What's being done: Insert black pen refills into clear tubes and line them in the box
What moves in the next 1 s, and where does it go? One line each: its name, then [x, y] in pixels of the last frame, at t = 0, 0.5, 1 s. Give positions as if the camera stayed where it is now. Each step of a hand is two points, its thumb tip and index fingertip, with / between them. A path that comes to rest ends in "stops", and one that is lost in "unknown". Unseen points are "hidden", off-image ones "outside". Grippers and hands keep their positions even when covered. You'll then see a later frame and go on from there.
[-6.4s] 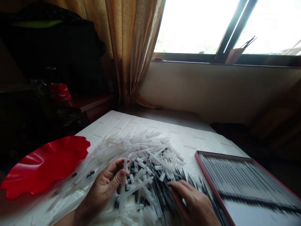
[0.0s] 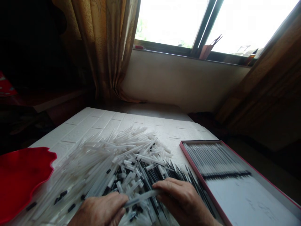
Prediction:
clear pen tube: [135, 200] [126, 192] [114, 183]
black pen refill: [139, 198] [126, 192] [114, 183]
right hand: [159, 194]/[151, 191] [165, 179]/[160, 176] [144, 208]/[141, 214]

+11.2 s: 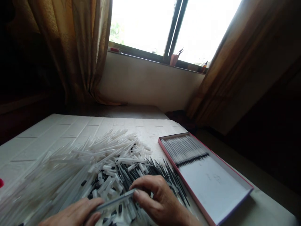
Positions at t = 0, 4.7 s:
right hand: [134, 195]/[127, 199] [145, 160]/[143, 162]

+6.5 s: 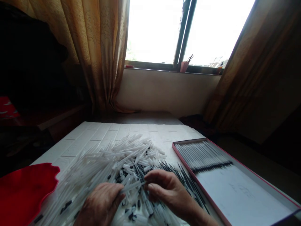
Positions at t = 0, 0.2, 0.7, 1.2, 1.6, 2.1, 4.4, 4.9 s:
black pen refill: [140, 185] [139, 183] [154, 169] [153, 171] [155, 170] [152, 173] hidden hidden
left hand: [124, 197]/[125, 192] [124, 198]/[126, 189] [123, 195]/[125, 185] stops
right hand: [145, 186]/[144, 182] [153, 172]/[150, 175] [173, 159]/[170, 160] [173, 159]/[170, 160] [173, 158]/[170, 159] [170, 162]/[167, 162] [167, 160]/[162, 158] [158, 177]/[155, 181]

